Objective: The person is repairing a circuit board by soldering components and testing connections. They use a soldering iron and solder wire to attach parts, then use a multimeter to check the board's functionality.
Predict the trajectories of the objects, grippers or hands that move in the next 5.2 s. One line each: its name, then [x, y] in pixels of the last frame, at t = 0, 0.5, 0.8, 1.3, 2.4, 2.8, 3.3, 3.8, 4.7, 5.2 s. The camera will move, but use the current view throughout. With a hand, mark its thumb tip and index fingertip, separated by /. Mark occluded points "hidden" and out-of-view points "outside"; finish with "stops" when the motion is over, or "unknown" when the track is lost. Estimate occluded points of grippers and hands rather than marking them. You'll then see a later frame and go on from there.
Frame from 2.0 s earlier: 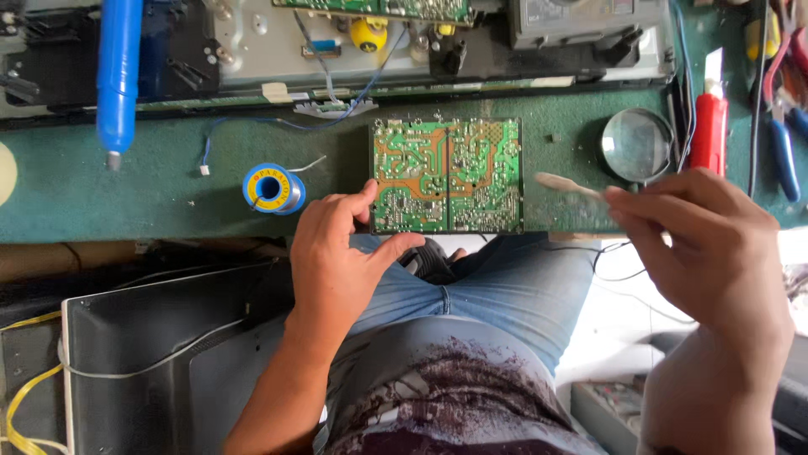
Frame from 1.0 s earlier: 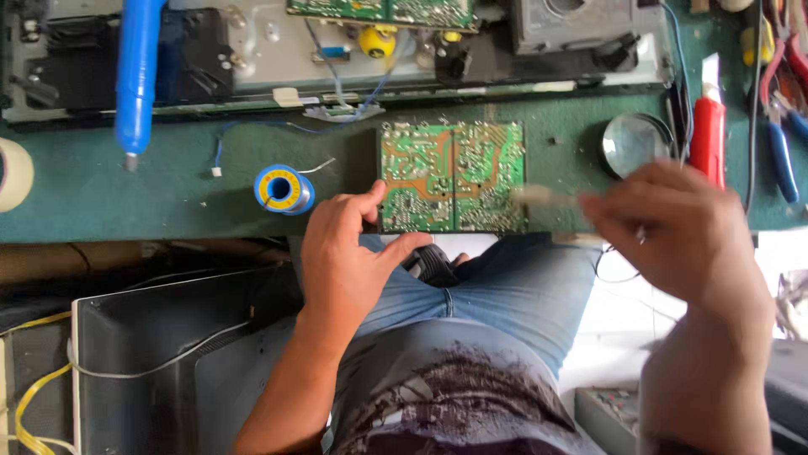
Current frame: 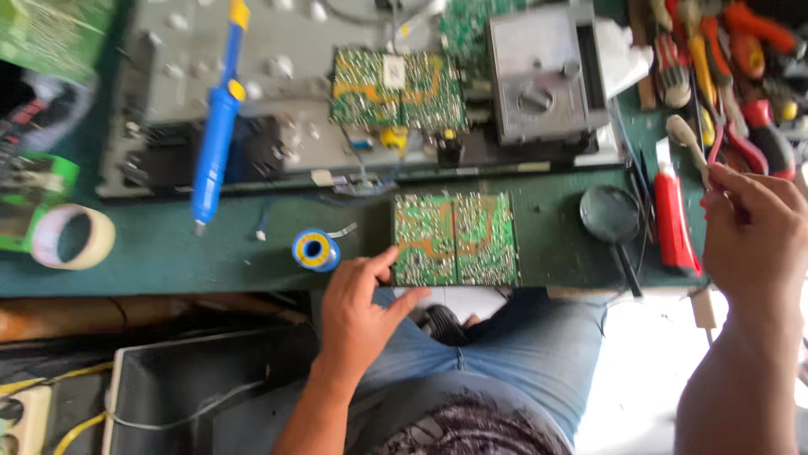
pink and white toothbrush: [702, 164] [684, 144] stops
green and brown power supply board: [454, 239] [471, 216] [471, 216] [471, 216] [471, 216] [471, 216] [471, 216] [471, 216] [448, 220] [455, 232]
green circuit board with OK sticker: [398, 90] [398, 90] [398, 90] [339, 68] [725, 202] [735, 191] [732, 216] [715, 213] stops
left hand: [425, 292]/[394, 252] [380, 246]/[345, 158] [382, 151]/[410, 12] [348, 130]/outside [763, 259]/[782, 142] [785, 254]/[788, 138] [776, 277]/[768, 167] [784, 286]/[806, 152] [380, 269]/[374, 231] [389, 273]/[373, 232]
right hand: [715, 191]/[714, 167] [550, 219]/[554, 197] [540, 213]/[544, 212] [662, 306]/[667, 295] outside outside outside outside [518, 272]/[512, 251] [523, 286]/[524, 263]

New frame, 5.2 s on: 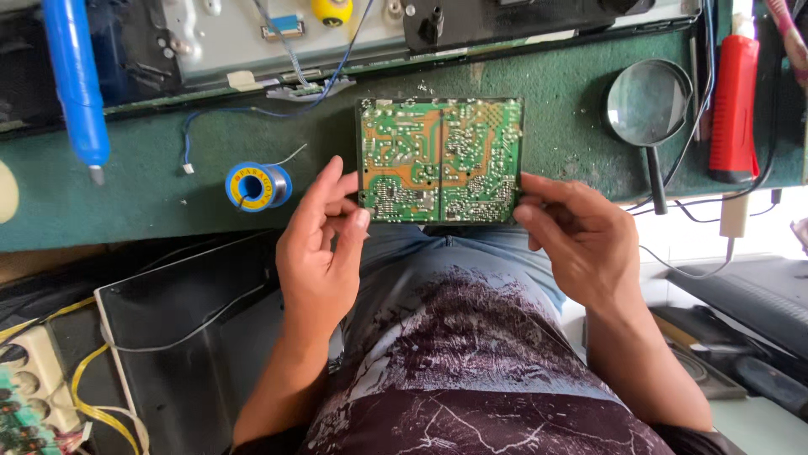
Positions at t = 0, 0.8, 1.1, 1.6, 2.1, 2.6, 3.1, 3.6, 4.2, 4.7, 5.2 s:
green and brown power supply board: [439, 162] [463, 181] [413, 187] [442, 211] [503, 269] [486, 193] [498, 181] [492, 185] [459, 371] [414, 376] outside
left hand: [361, 213]/[333, 163] [344, 198]/[343, 185] [240, 234]/[223, 187] [196, 265]/[161, 183] [204, 337]/[160, 238] [263, 259]/[225, 188] [296, 241]/[276, 170] [300, 234]/[281, 167] [325, 311]/[347, 312] [277, 342]/[306, 303] outside
right hand: [526, 211]/[529, 182] [540, 160]/[546, 163] [527, 172]/[529, 167] [578, 185]/[567, 168] [602, 206]/[594, 188] [575, 157]/[571, 139] [573, 148]/[570, 134] [573, 155]/[571, 141] [542, 234]/[545, 243] [536, 236]/[511, 232] [531, 123]/[494, 89]

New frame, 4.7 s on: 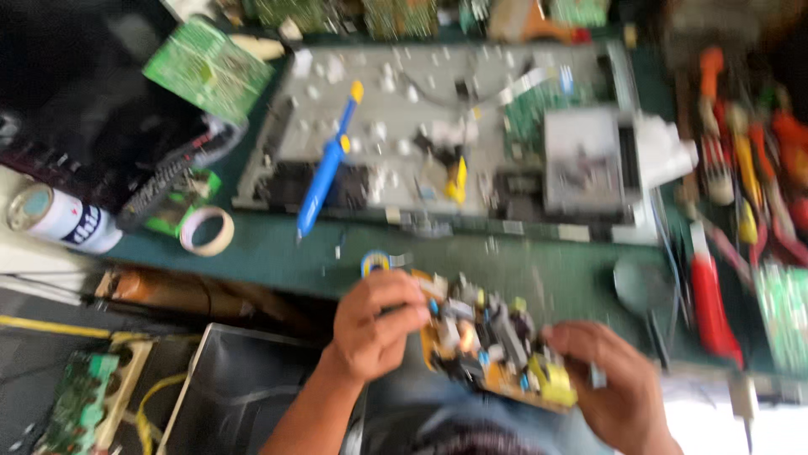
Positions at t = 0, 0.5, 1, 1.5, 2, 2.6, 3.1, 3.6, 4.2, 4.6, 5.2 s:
green and brown power supply board: [490, 339] [504, 221] [445, 156] [427, 159] [472, 178] [488, 173] [501, 178] [478, 173] [455, 192] [440, 185] [433, 179]
blue desoldering pump with yellow tip: [331, 158] [331, 158] [331, 158] [331, 158] [331, 158] [354, 163] [376, 272] [362, 261] stops
left hand: [404, 328]/[424, 314] [426, 152]/[448, 139] [346, 117]/[358, 67] [224, 161]/[183, 126] [217, 147]/[178, 120] [306, 212]/[313, 183] [318, 284]/[345, 261] [342, 265]/[362, 255] [299, 184]/[289, 211] [305, 178]/[296, 202] [304, 181]/[300, 192]
right hand: [565, 355]/[546, 343] [562, 274]/[541, 255] [534, 211]/[506, 201] [457, 186]/[452, 205] [497, 218]/[497, 230] [519, 217]/[503, 218] [532, 230]/[516, 224] [503, 218]/[495, 217] [470, 215]/[479, 222] [454, 199]/[466, 200] [446, 194]/[460, 197]

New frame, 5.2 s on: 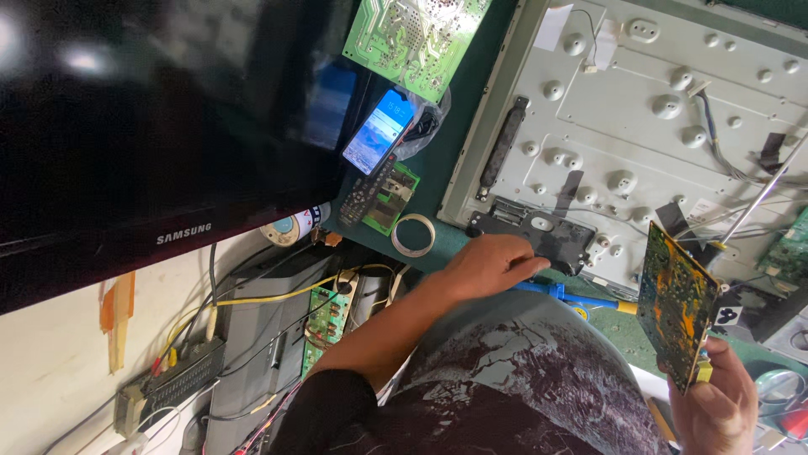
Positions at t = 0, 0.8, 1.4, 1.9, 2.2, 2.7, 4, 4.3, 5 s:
green and brown power supply board: [679, 305] [682, 308] [642, 319] [660, 337] [654, 294] [647, 176] [614, 138] [612, 128] [607, 131]
left hand: [539, 268]/[528, 265] [514, 273]/[518, 276] [522, 289]/[520, 284] [561, 335]/[559, 279] [566, 298]/[575, 275] [568, 200]/[566, 180] [544, 162]/[557, 150] [532, 159]/[548, 152] [534, 157]/[546, 144]
right hand: [699, 390]/[699, 345] [698, 394]/[701, 345] [660, 383]/[698, 347] [651, 381]/[721, 356] [654, 338]/[712, 313] [641, 236]/[696, 204] [630, 191]/[687, 138] [623, 186]/[670, 136] [655, 178]/[688, 120]

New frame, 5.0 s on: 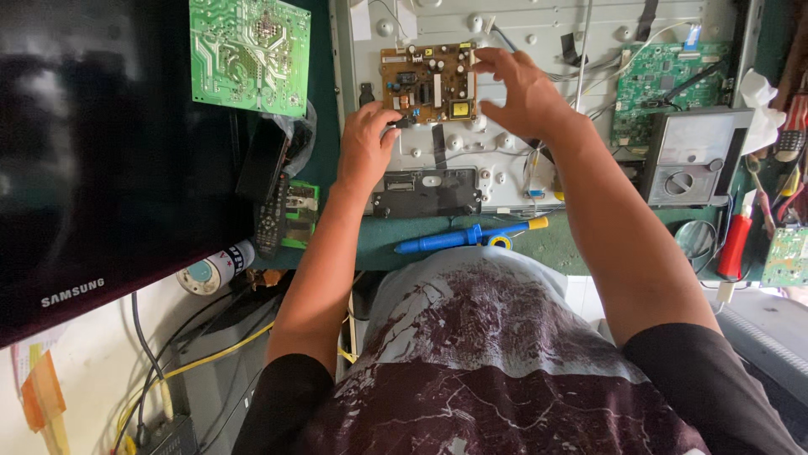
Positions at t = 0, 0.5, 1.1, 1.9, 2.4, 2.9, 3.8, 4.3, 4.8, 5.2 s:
long yellow and black screwdriver: [578, 104] [578, 104] [578, 104] [578, 104] [578, 104] [578, 104] [577, 147] [593, 264] [556, 259] [563, 254]
left hand: [395, 130]/[397, 115] [396, 130]/[398, 115] [392, 129]/[397, 113] [474, 144]/[471, 140] [487, 145]/[485, 143] [463, 129]/[475, 134] [496, 166]/[506, 178] [430, 196]/[434, 191] [396, 185]/[399, 185] [403, 174]/[406, 171]
right hand: [482, 105]/[478, 51] [492, 94]/[479, 58] [505, 105]/[494, 63] [587, 260]/[588, 248] [598, 282]/[601, 272] [627, 275]/[627, 264] [591, 181]/[591, 157] [608, 289]/[611, 266] [572, 285]/[577, 262] [601, 282]/[596, 254]

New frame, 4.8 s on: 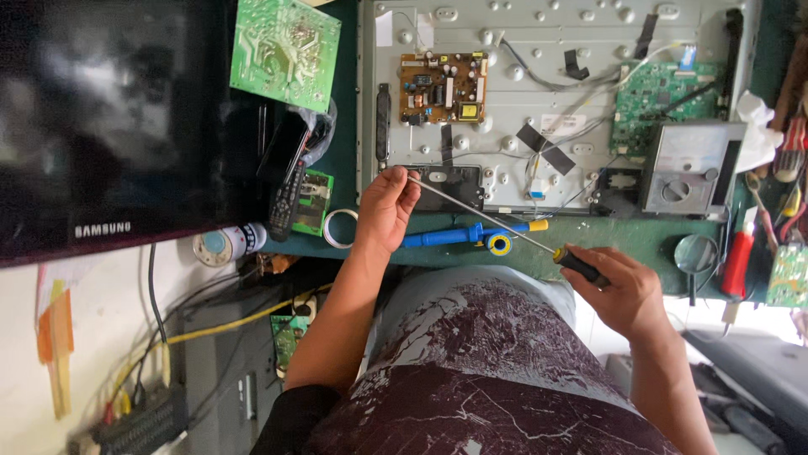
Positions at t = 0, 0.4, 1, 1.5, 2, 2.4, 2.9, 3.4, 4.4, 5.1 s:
long yellow and black screwdriver: [550, 252] [557, 246] [647, 116] [571, 84] [541, 81] [522, 78] [522, 73] [520, 72] [515, 71] [623, 156]
left hand: [402, 173]/[405, 174] [410, 163]/[413, 161] [434, 136]/[440, 136] [406, 174]/[417, 155] [405, 175]/[414, 156] [403, 172]/[413, 158] [404, 171]/[412, 172] [405, 177]/[411, 172] [408, 176]/[413, 172] [419, 163]/[428, 158]
right hand: [564, 274]/[569, 251] [591, 269]/[588, 245] [560, 120]/[562, 115] [526, 89]/[528, 81] [512, 88]/[508, 81] [494, 87]/[503, 85] [492, 89]/[501, 76] [493, 85]/[513, 85] [500, 82]/[515, 63] [635, 160]/[647, 136]

